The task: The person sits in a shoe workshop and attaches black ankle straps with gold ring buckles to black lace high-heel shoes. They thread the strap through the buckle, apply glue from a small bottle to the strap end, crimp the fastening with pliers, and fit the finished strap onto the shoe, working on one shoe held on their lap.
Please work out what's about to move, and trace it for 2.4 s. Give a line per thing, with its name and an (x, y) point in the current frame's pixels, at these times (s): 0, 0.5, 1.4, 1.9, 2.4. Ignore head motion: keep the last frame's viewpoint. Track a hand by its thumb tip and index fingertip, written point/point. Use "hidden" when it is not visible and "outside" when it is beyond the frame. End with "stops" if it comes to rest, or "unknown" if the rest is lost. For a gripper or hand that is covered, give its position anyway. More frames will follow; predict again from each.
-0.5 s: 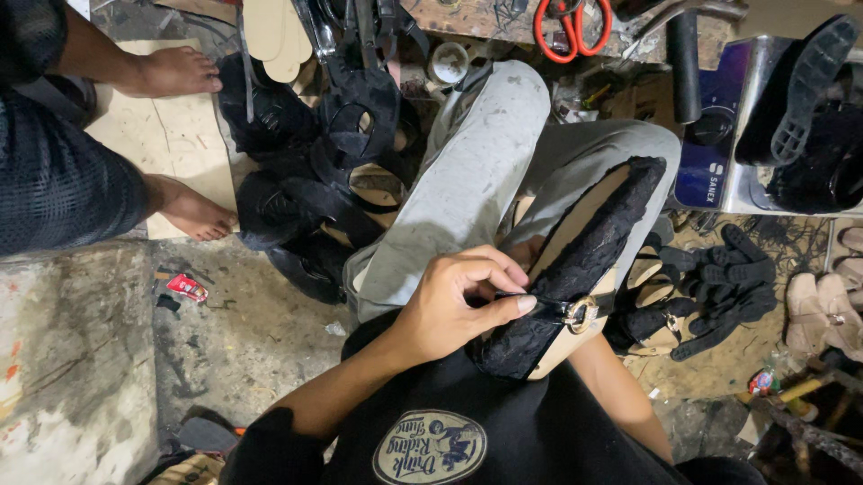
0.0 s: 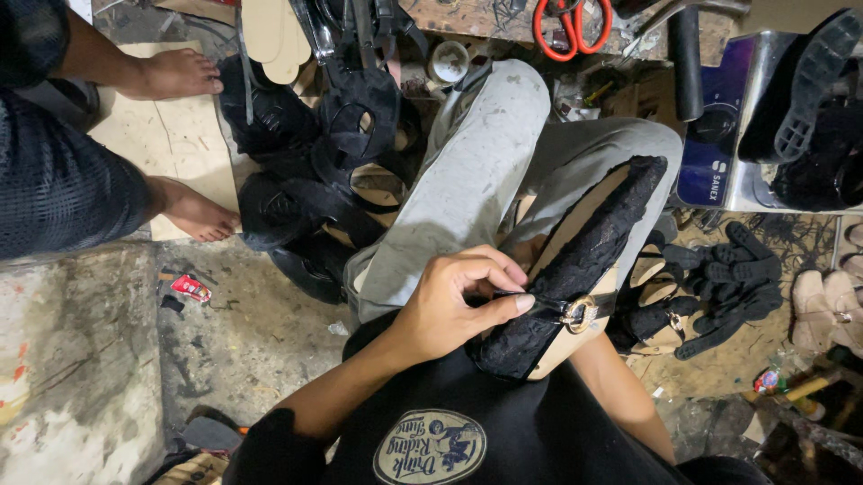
black lace shoe with tan insole and buckled strap: (573, 267) (574, 267) (560, 243) (548, 227) (555, 230)
left hand: (523, 304)/(520, 296) (527, 305)/(522, 297) (536, 226)/(518, 225) (527, 195)/(514, 194) (531, 203)/(516, 203)
right hand: (536, 215)/(522, 224) (540, 211)/(525, 223) (541, 219)/(524, 236) (537, 197)/(515, 203) (528, 194)/(507, 206)

